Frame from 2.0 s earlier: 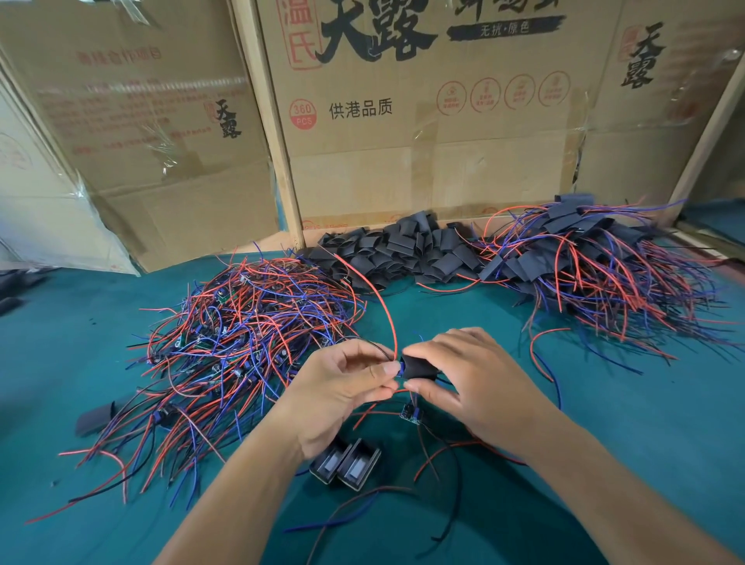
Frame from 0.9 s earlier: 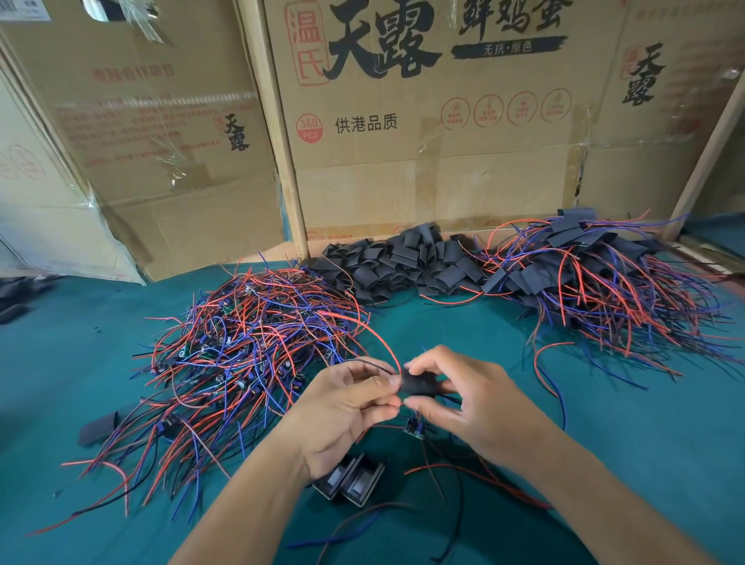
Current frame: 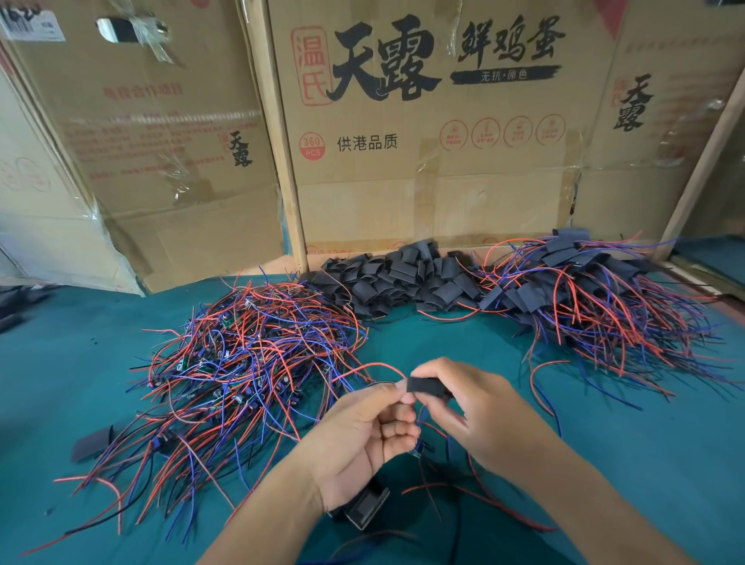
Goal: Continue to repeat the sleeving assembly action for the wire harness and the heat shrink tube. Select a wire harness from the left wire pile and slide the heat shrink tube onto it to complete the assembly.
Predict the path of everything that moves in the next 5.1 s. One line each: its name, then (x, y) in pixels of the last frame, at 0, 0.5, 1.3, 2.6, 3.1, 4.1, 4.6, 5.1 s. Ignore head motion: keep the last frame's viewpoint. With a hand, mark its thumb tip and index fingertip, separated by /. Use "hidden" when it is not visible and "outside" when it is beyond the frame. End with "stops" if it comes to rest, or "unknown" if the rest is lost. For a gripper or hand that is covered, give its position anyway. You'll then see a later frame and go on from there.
black heat shrink tube: (427, 387) (575, 219) hidden hidden hidden hidden hidden hidden
wire harness with small circuit board: hidden hidden hidden hidden (313, 338) (280, 324) (271, 326) (279, 326)
left hand: (412, 389)/(416, 402) (378, 367)/(387, 375) (360, 373)/(366, 381) (281, 371)/(268, 378) (313, 336)/(319, 347) (288, 326)/(285, 315) (270, 332)/(272, 311) (274, 323)/(296, 314)
right hand: (422, 398)/(415, 382) (587, 227)/(579, 220) (433, 390)/(423, 369) (435, 401)/(426, 400) (432, 399)/(425, 400) (424, 385)/(423, 393) (362, 284)/(373, 284) (378, 291)/(384, 300)

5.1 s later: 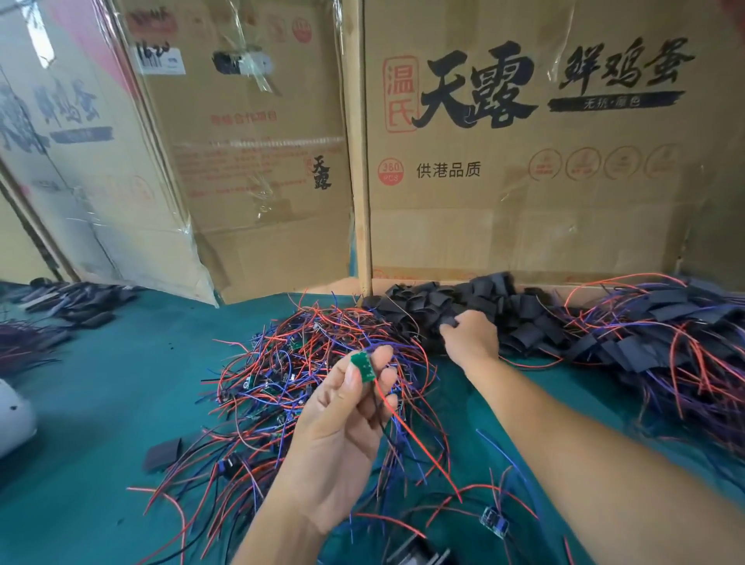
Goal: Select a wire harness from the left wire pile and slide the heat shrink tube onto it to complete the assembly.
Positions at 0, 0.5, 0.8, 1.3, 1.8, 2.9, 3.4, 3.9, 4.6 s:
wire harness with small circuit board: (363, 367) (388, 405) (384, 408) (349, 378) (355, 373) (357, 373) (361, 373) (359, 372) (397, 385)
black heat shrink tube: (449, 323) (553, 460) (548, 444) (553, 440) (529, 474) (538, 510) (510, 521) (508, 544) (514, 479)
left hand: (362, 366)/(377, 353) (393, 394)/(412, 386) (396, 403)/(398, 421) (361, 376)/(375, 381) (362, 371)/(381, 375) (363, 373)/(379, 378) (367, 374)/(383, 379) (366, 373)/(382, 375) (405, 389)/(426, 384)
right hand: (449, 326)/(455, 337) (551, 419)/(517, 444) (523, 437)/(512, 453) (530, 436)/(530, 435) (513, 499)/(486, 435) (516, 539)/(492, 464) (485, 552)/(476, 492) outside/(456, 485) (485, 491)/(497, 459)

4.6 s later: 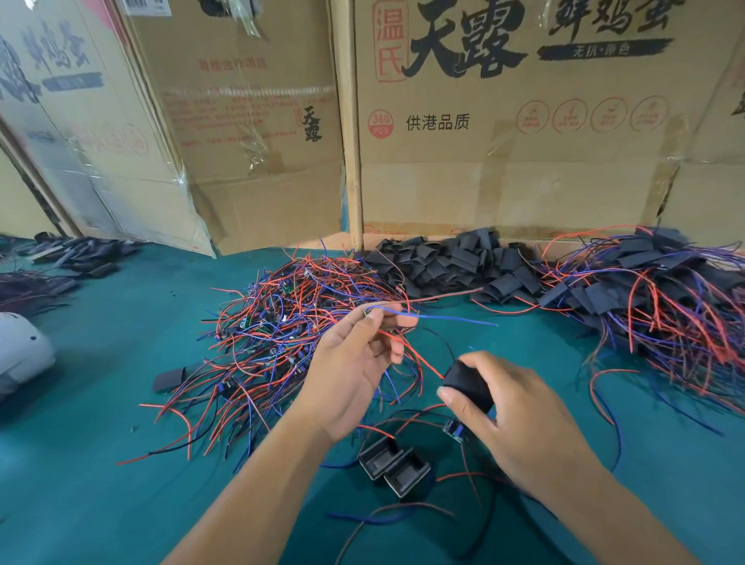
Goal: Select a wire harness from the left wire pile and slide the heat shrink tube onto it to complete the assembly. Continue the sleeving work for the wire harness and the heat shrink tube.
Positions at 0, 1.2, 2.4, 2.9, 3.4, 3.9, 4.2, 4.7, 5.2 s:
wire harness with small circuit board: (372, 312) (442, 362) (449, 362) (450, 364) (447, 366) (448, 373) (450, 373) (567, 259) hidden
black heat shrink tube: (468, 387) (469, 379) (475, 381) (474, 379) (473, 379) (469, 381) (473, 381) (585, 260) hidden
left hand: (379, 314)/(399, 313) (447, 372)/(442, 359) (454, 372)/(451, 365) (446, 358)/(463, 370) (441, 359)/(439, 363) (449, 370)/(448, 375) (453, 373)/(451, 375) (451, 381)/(445, 377) (445, 384)/(438, 379)
right hand: (441, 394)/(457, 374) (455, 403)/(469, 371) (450, 385)/(457, 352) (451, 382)/(461, 354) (451, 384)/(458, 356) (445, 389)/(452, 361) (467, 366)/(452, 369) (575, 254)/(575, 249) (625, 224)/(634, 211)

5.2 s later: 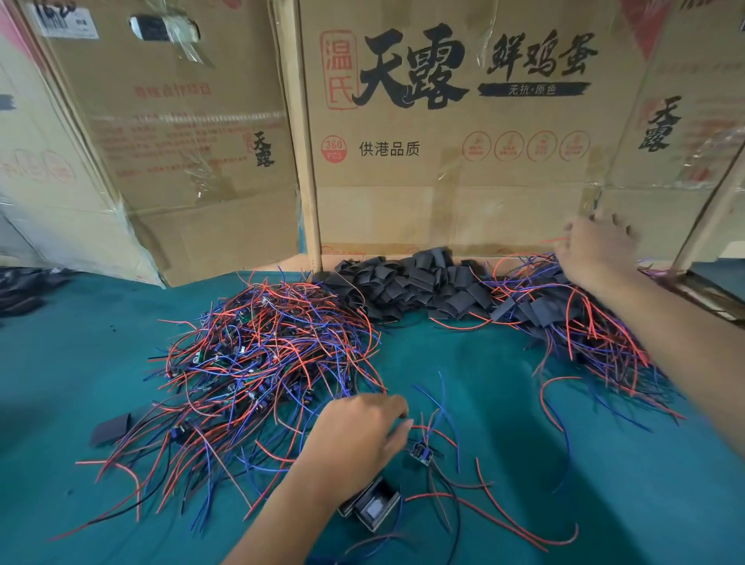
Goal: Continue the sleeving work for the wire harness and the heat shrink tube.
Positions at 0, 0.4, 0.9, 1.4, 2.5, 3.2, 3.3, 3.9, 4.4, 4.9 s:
wire harness with small circuit board: hidden hidden hidden (314, 364) (253, 323) (286, 328) (285, 330) (377, 365) (365, 360) (295, 324)
black heat shrink tube: hidden hidden hidden hidden hidden hidden (400, 284) (412, 408) (452, 380) (425, 410)
left hand: (411, 414)/(404, 409) (320, 361)/(316, 371) (317, 392)/(302, 379) (318, 367)/(315, 372) (244, 320)/(268, 315) (277, 325)/(305, 316) (276, 325)/(303, 318) (372, 361)/(376, 369) (364, 354)/(378, 344) (287, 325)/(301, 311)
right hand: (563, 246)/(570, 234) (410, 423)/(416, 398) (415, 429)/(418, 412) (410, 426)/(411, 410) (416, 322)/(411, 330) (414, 297)/(411, 302) (413, 292)/(414, 301) (416, 396)/(396, 391) (454, 379)/(440, 371) (428, 431)/(412, 396)

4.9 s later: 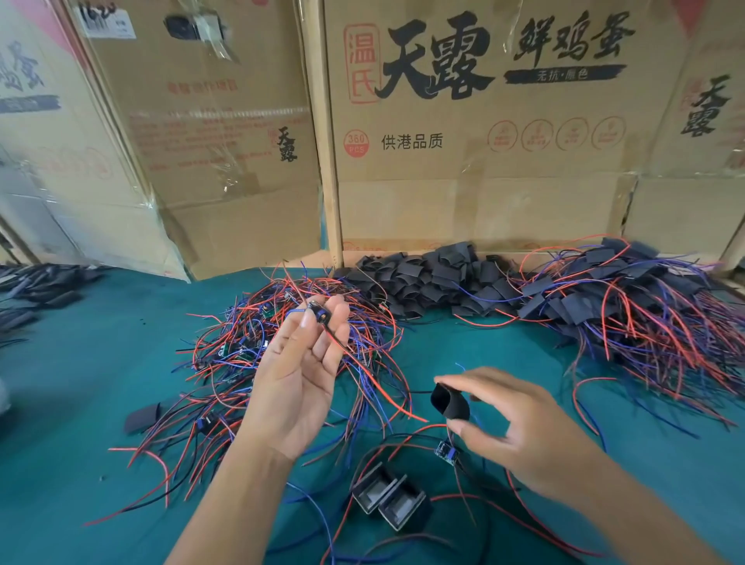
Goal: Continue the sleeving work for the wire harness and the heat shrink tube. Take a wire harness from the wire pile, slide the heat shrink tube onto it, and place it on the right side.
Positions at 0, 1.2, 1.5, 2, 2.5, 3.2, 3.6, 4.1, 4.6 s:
wire harness with small circuit board: (320, 315) (359, 330) (416, 367) (426, 370) (434, 380) (435, 388) (433, 392) (493, 322) hidden
black heat shrink tube: (451, 403) (442, 412) (453, 396) (463, 394) (464, 393) (461, 394) (455, 399) (510, 323) hidden
left hand: (312, 315)/(326, 302) (355, 330)/(359, 323) (430, 377)/(416, 366) (439, 386)/(423, 376) (429, 377)/(424, 384) (440, 391)/(434, 390) (448, 400)/(443, 406) (429, 385)/(434, 381) (383, 353)/(389, 357)
right hand: (453, 424)/(437, 388) (437, 432)/(425, 390) (448, 414)/(442, 371) (454, 409)/(446, 372) (458, 404)/(448, 365) (460, 408)/(447, 369) (456, 413)/(444, 385) (506, 334)/(500, 318) (609, 267)/(601, 246)

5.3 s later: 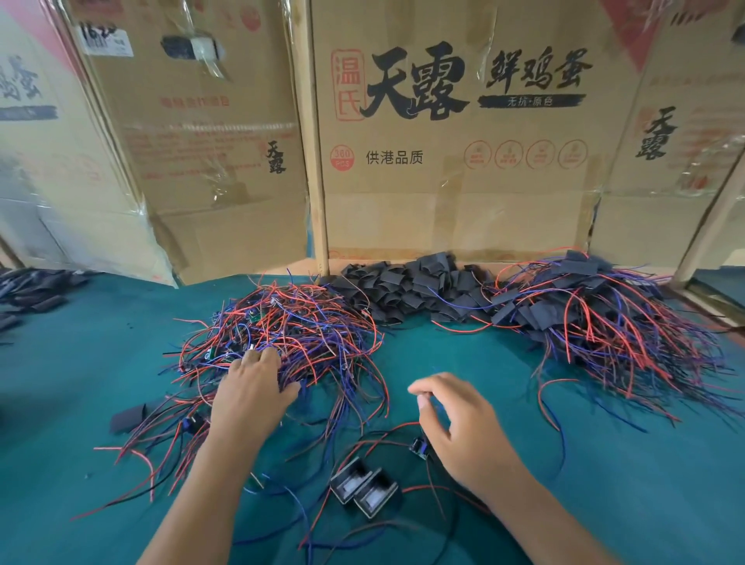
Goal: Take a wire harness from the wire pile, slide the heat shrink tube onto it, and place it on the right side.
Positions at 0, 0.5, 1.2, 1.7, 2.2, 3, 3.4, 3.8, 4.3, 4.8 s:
wire harness with small circuit board: hidden hidden hidden hidden hidden (285, 317) (328, 332) (349, 357) (352, 362) (366, 369)
left hand: (298, 380)/(276, 365) (276, 367)/(266, 377) (262, 390)/(257, 391) (267, 363)/(262, 379) (257, 376)/(261, 378) (274, 315)/(287, 307) (321, 330)/(338, 319) (366, 363)/(365, 352) (351, 352)/(364, 343) (384, 366)/(395, 350)
right hand: (421, 399)/(412, 394) (415, 399)/(407, 398) (419, 402)/(410, 403) (417, 402)/(408, 403) (417, 403)/(407, 404) (415, 402)/(405, 406) (410, 402)/(402, 405) (403, 405)/(394, 401) (400, 405)/(385, 396) (436, 398)/(417, 376)

